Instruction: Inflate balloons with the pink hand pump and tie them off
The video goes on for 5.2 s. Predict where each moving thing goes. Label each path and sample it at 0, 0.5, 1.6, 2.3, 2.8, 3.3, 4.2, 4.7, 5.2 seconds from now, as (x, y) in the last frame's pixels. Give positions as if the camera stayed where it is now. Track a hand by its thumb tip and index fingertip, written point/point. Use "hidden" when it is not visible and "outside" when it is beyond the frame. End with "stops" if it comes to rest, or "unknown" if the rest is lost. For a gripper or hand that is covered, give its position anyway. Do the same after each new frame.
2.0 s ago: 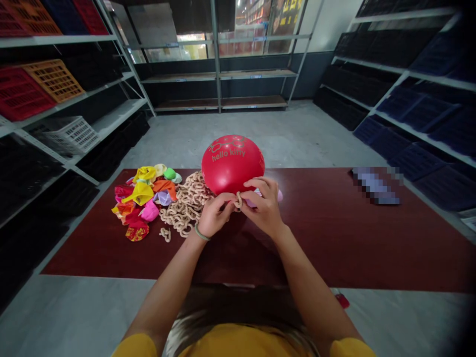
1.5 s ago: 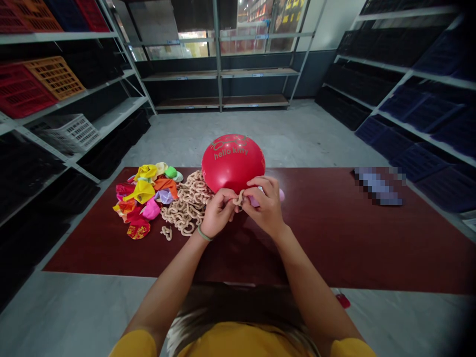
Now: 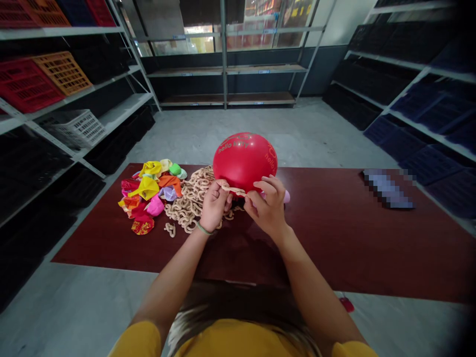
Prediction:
red Hello Kitty balloon: (245, 162) (233, 152) (246, 144) stops
red balloon with gold pattern: (143, 226) (143, 226) (143, 226) (143, 224) (143, 223) (168, 205) (208, 167) (199, 165) (202, 172)
pink hand pump: (286, 197) (286, 197) (286, 197) (229, 208) (212, 220) (235, 203) (260, 195) (255, 198) (254, 197)
left hand: (227, 186)/(226, 188) (230, 185)/(228, 186) (211, 191)/(213, 185) (144, 219)/(146, 213) (147, 224)/(145, 223) (167, 194)/(168, 204) (202, 172)/(208, 169) (204, 173)/(196, 162) (204, 173)/(195, 161)
right hand: (249, 198)/(246, 197) (256, 188)/(258, 171) (241, 200)/(237, 187) (232, 211)/(226, 193) (217, 221)/(215, 203) (233, 207)/(233, 188) (256, 200)/(259, 182) (253, 203)/(255, 186) (253, 203)/(255, 187)

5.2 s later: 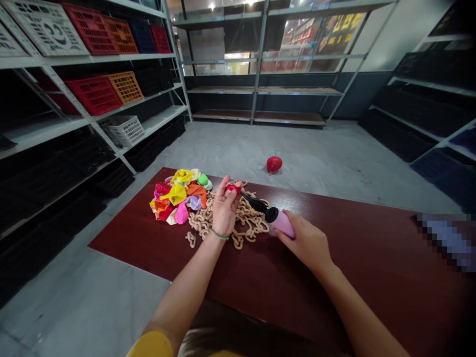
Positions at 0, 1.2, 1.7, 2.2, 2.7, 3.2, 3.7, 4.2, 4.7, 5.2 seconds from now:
red balloon with gold pattern: (233, 188) (243, 192) (243, 188) (225, 196) (216, 193) (193, 149) (214, 179) (199, 177) (182, 176) (213, 177)
pink hand pump: (283, 223) (284, 224) (282, 223) (271, 224) (265, 223) (269, 218) (268, 220) (270, 220) (267, 221) (272, 220)
left hand: (234, 190)/(227, 176) (248, 196)/(234, 177) (249, 198)/(232, 185) (236, 194)/(246, 196) (225, 188)/(229, 185) (203, 164)/(214, 171) (236, 188)/(240, 194) unknown
right hand: (280, 228)/(284, 212) (279, 229)/(284, 211) (277, 228)/(282, 211) (268, 232)/(272, 212) (264, 231)/(269, 214) (267, 227)/(272, 212) (269, 227)/(274, 213) (272, 226)/(276, 213) (268, 228)/(274, 214) (272, 225)/(279, 214)

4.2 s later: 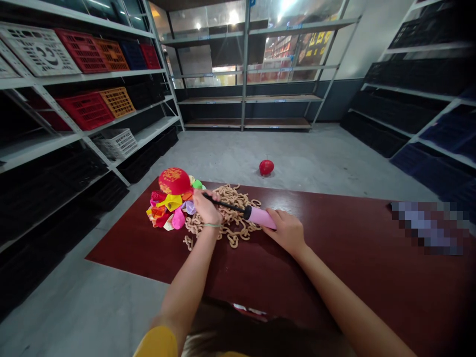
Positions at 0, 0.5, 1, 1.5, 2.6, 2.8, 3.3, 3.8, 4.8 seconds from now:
red balloon with gold pattern: (192, 182) (177, 181) (205, 180) (191, 181) (178, 174) (165, 164) (178, 172) (215, 164) (162, 166)

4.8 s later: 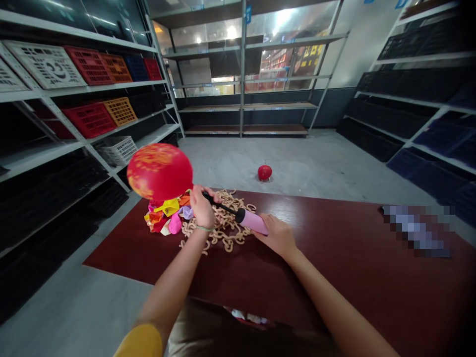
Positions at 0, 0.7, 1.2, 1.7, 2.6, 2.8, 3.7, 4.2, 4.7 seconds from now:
red balloon with gold pattern: (160, 173) (187, 172) (202, 171) (164, 192) (135, 197) (185, 186) (243, 146) (214, 145) (200, 157)
pink hand pump: (254, 222) (255, 221) (262, 218) (261, 213) (256, 219) (266, 218) (264, 214) (264, 210) (257, 208)
left hand: (198, 185)/(203, 190) (215, 189)/(223, 197) (228, 186)/(235, 192) (195, 190)/(199, 194) (191, 191)/(194, 196) (228, 193)/(235, 200) (241, 177)/(246, 186) (234, 170)/(238, 178) unknown
right hand: (254, 230)/(259, 217) (255, 229)/(261, 217) (259, 225)/(266, 213) (271, 220)/(269, 208) (266, 227)/(261, 213) (268, 226)/(266, 212) (268, 224)/(268, 214) (271, 221)/(271, 211) (262, 217)/(262, 206)

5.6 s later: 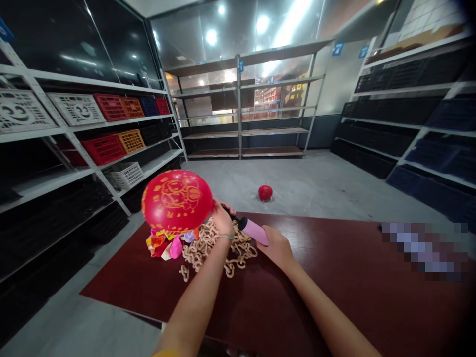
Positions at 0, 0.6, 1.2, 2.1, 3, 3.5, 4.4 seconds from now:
red balloon with gold pattern: (177, 201) (154, 192) (153, 184) (170, 178) (197, 184) (168, 191) (192, 185)
left hand: (217, 199)/(222, 206) (200, 199)/(206, 204) (194, 193)/(198, 199) (210, 194)/(214, 200) (231, 204)/(234, 211) (210, 191)/(213, 199) (227, 201)/(230, 210)

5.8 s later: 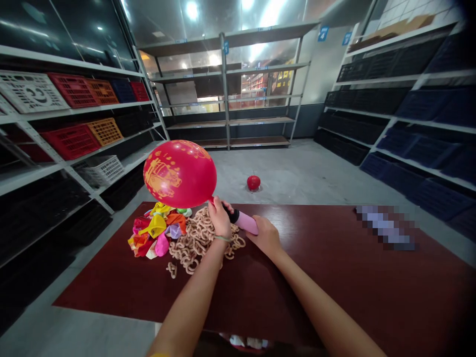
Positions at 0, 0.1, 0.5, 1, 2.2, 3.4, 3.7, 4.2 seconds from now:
red balloon with gold pattern: (180, 174) (180, 171) (107, 168) (166, 196) (126, 225) (246, 199) stops
pink hand pump: (246, 223) (244, 223) (244, 223) (245, 223) (261, 231) (246, 243) stops
left hand: (215, 193)/(220, 201) (212, 194)/(216, 202) (187, 180)/(196, 188) (213, 202)/(217, 208) (179, 212)/(186, 216) (233, 227)/(233, 235) (233, 228)/(234, 236) (234, 224)/(232, 236)
right hand: (251, 230)/(251, 219) (249, 232)/(249, 220) (249, 231)/(249, 219) (250, 232)/(249, 221) (267, 231)/(269, 225) (244, 230)/(227, 219) (239, 228)/(224, 221) (239, 222)/(233, 222)

